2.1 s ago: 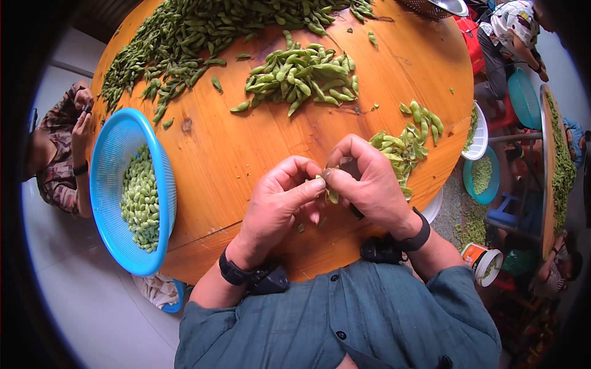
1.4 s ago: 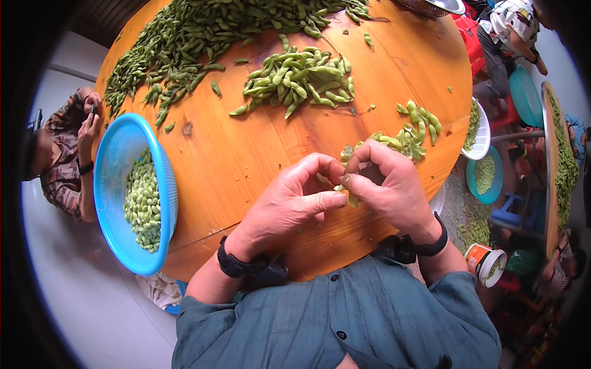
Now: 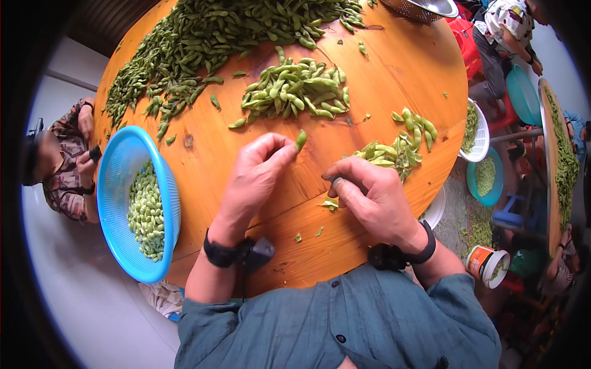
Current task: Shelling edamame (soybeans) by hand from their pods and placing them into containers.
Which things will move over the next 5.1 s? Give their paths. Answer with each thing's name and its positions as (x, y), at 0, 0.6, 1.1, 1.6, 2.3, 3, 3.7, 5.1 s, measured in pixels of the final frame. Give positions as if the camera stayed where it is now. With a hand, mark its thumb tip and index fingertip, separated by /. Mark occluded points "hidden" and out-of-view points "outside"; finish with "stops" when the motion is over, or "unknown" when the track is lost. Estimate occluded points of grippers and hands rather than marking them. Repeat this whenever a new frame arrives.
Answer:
small dark knife: (335, 188) (320, 182) (325, 180) (327, 181) (329, 182) (325, 175) (320, 183) (312, 169)
green edamame pod: (301, 140) (309, 177) (312, 180) (315, 187) (311, 176) (303, 184) (298, 194) (290, 188)
left hand: (292, 148)/(293, 149) (303, 187)/(298, 182) (306, 191)/(300, 188) (320, 203)/(306, 185) (306, 177)/(313, 181) (297, 168)/(309, 181) (291, 168)/(302, 191) (285, 173)/(298, 190)
right hand: (338, 184)/(331, 178) (324, 188)/(315, 188) (324, 182)/(317, 177) (328, 185)/(324, 187) (312, 185)/(320, 175) (309, 176)/(305, 168) (301, 190)/(308, 183) (296, 175)/(301, 175)

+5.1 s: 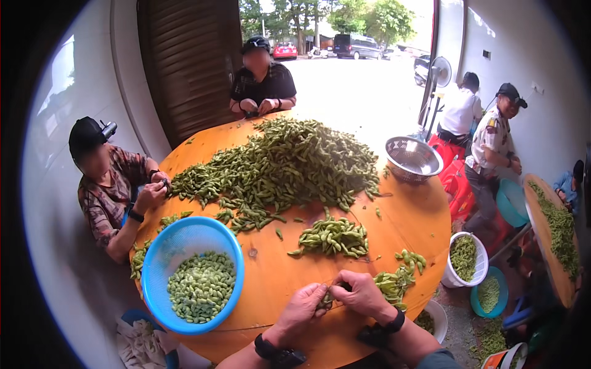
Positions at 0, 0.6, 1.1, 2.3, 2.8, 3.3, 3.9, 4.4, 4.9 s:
small dark knife: (344, 286) (362, 278) (355, 284) (339, 307) (353, 298) (352, 303) hidden hidden (350, 315)
green edamame pod: (327, 297) (339, 285) (333, 287) hidden hidden hidden hidden hidden hidden
green edamame pod: (295, 253) (295, 253) (295, 253) (297, 252) (330, 288) (340, 301) (341, 302) (337, 302) (329, 293)
left hand: (326, 286)/(332, 299) (325, 286)/(329, 290) (333, 288)/(334, 295) (298, 259)/(295, 251) (329, 287)/(328, 285) (338, 304)/(334, 302) (340, 307)/(336, 305) (338, 308)/(335, 299) (325, 291)/(332, 290)
right hand: (333, 288)/(335, 290) (346, 275)/(347, 279) (339, 282)/(341, 285) (346, 308)/(336, 298) (350, 298)/(345, 293) (352, 304)/(350, 302) (349, 305)/(349, 302) (349, 300)/(350, 302) (343, 317)/(349, 312)

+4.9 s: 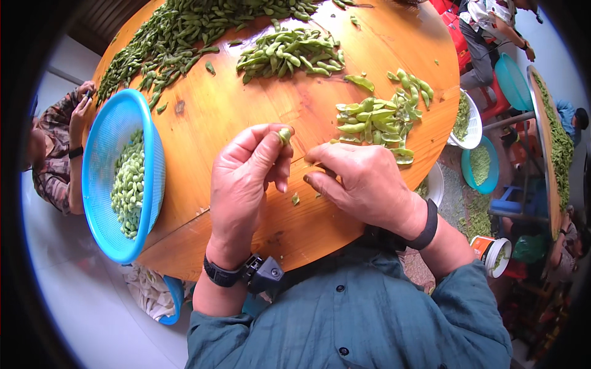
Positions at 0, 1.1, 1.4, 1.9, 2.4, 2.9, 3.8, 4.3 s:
small dark knife: (325, 170) (287, 125) (290, 124) hidden hidden hidden (328, 116) (322, 121)
left hand: (273, 132)/(287, 129) (269, 136)/(270, 145) (272, 149)/(283, 135) (269, 132)/(285, 134) (268, 142)/(278, 130) (254, 69)/(246, 59) (288, 125)/(286, 122) (298, 135)/(295, 135)
right hand: (313, 174)/(322, 165) (273, 131)/(279, 136) (280, 132)/(295, 130) (277, 137)/(288, 134) (339, 124)/(346, 124) (327, 143)/(318, 127) (322, 120)/(316, 108) (324, 125)/(319, 113)

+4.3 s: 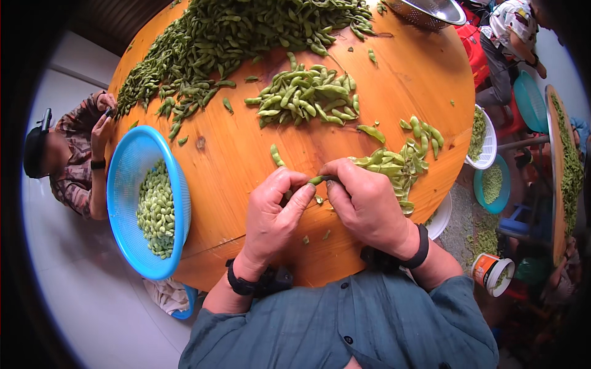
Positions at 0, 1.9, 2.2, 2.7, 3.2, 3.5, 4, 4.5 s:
small dark knife: (332, 179) (331, 206) (354, 191) (349, 187) (349, 187) (351, 188) (349, 193) (358, 205)
green edamame pod: (315, 181) (288, 180) (316, 189) (326, 186) (328, 190) (329, 193) (330, 195) (313, 203)
left hand: (311, 189)/(308, 187) (295, 184)/(301, 190) (313, 192)/(311, 193) (318, 199)/(314, 196) (322, 202)/(316, 198) (323, 201)/(322, 198) (324, 198)/(323, 201) (301, 184)/(314, 191)
right hand: (334, 183)/(330, 172) (334, 200)/(334, 199) (333, 197)/(338, 184) (330, 191)/(331, 183) (336, 191)/(334, 185) (337, 195)/(337, 190) (333, 199)/(333, 201) (344, 213)/(342, 204)

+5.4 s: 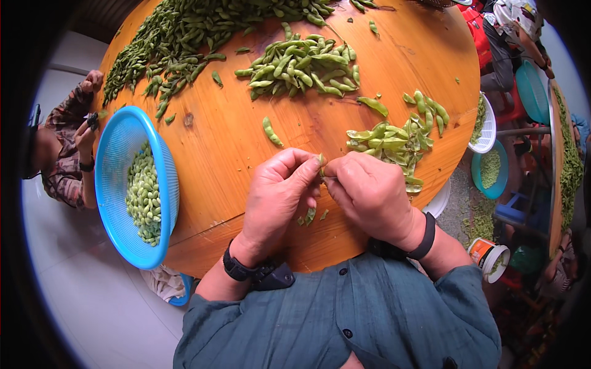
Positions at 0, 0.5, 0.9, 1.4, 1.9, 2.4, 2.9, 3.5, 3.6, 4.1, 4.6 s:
small dark knife: (359, 174) (359, 169) (357, 172) (357, 176) (355, 176) (355, 179) (366, 174) (352, 171) (350, 170) (338, 168) (336, 169)
green edamame pod: (320, 166) (328, 168) (328, 169) (329, 175) (331, 170) (330, 172) (333, 173) hidden hidden hidden hidden
long green edamame pod: (272, 132) (272, 132) (272, 132) (272, 132) (272, 132) (272, 132) (272, 132) (272, 132) (272, 132) (289, 159) (314, 167)
left hand: (315, 159)/(319, 164) (317, 170)/(324, 170) (321, 170)/(324, 168) (320, 164)/(318, 163) (323, 170)/(327, 168) (321, 167)/(326, 164) (269, 175)/(274, 168) (214, 166)/(217, 143) (257, 151)/(268, 127) (283, 150)/(289, 156) (307, 173)/(307, 172)
right hand: (334, 177)/(339, 175) (337, 174)/(339, 177) (339, 175)/(341, 172) (342, 181)/(342, 175) (340, 174)/(341, 167) (340, 176)/(343, 170) (350, 177)/(350, 171) (348, 178)/(335, 167) (338, 183)/(326, 175) (336, 169)/(328, 158) (333, 169)/(329, 161)

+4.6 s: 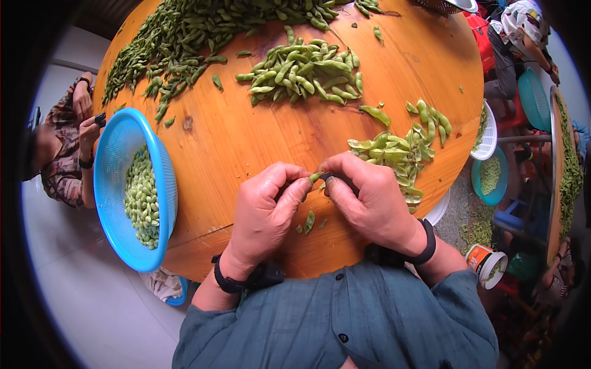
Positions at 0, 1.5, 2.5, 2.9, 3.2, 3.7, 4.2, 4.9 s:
small dark knife: (336, 179) (347, 176) (344, 185) (349, 201) (353, 198) (343, 174) (346, 171) (360, 164)
long green edamame pod: (314, 177) (319, 180) (318, 181) (312, 174) (293, 162) (317, 179) (316, 182) (329, 175)
left hand: (306, 182)/(306, 181) (321, 193)/(315, 185) (314, 181)/(317, 182) (300, 164)/(314, 168) (287, 156)/(305, 156) (304, 169)/(311, 159) (309, 168)/(313, 172) (327, 185)/(322, 187)
right hand: (333, 179)/(329, 171) (336, 172)/(328, 163) (328, 175)/(318, 173) (330, 165)/(318, 160) (335, 166)/(330, 163) (319, 182)/(316, 178) (324, 175)/(326, 173) (335, 162)/(341, 158)

